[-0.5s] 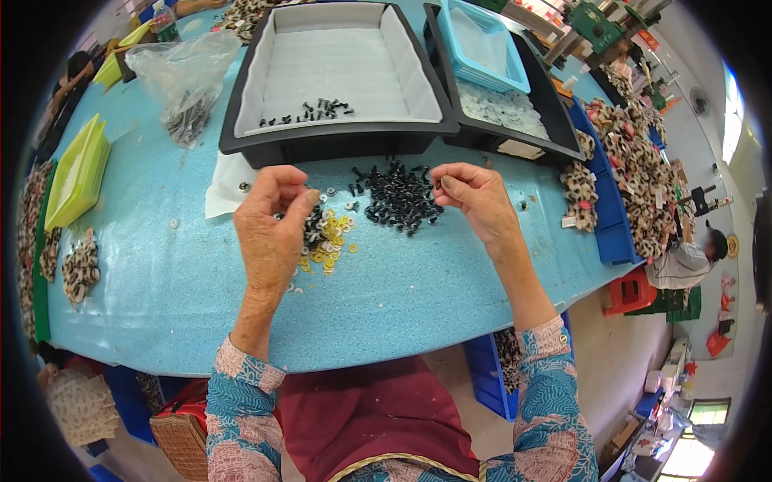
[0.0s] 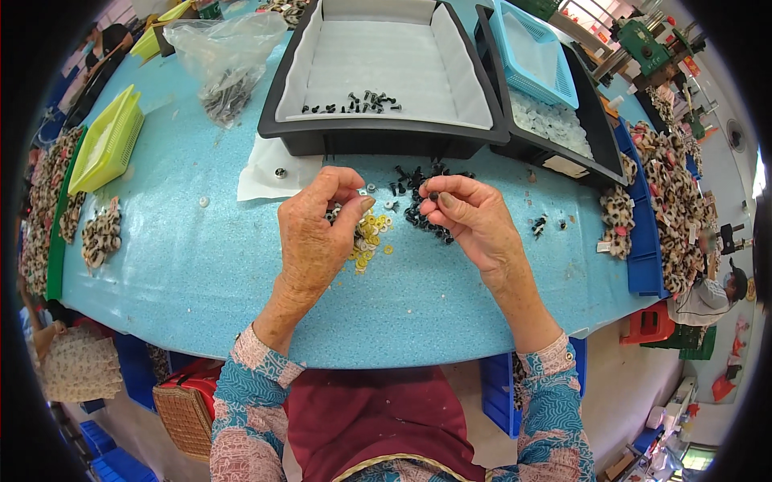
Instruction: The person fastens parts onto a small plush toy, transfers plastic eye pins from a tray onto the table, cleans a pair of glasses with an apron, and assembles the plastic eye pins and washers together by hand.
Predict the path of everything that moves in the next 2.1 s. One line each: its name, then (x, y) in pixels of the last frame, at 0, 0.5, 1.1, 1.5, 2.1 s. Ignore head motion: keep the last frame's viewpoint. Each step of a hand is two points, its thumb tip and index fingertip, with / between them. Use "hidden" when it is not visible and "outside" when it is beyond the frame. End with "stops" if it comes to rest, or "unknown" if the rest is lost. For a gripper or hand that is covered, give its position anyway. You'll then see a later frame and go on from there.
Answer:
black plastic eye pin: (433, 196) (430, 198) (403, 211) (410, 221) (407, 222)
left hand: (364, 198)/(357, 185) (365, 201)/(360, 189) (371, 249)/(373, 240) (386, 256)/(386, 252) (366, 210)/(355, 196)
right hand: (442, 195)/(428, 183) (438, 195)/(423, 185) (415, 210)/(404, 204) (417, 221)/(411, 215) (414, 226)/(412, 214)

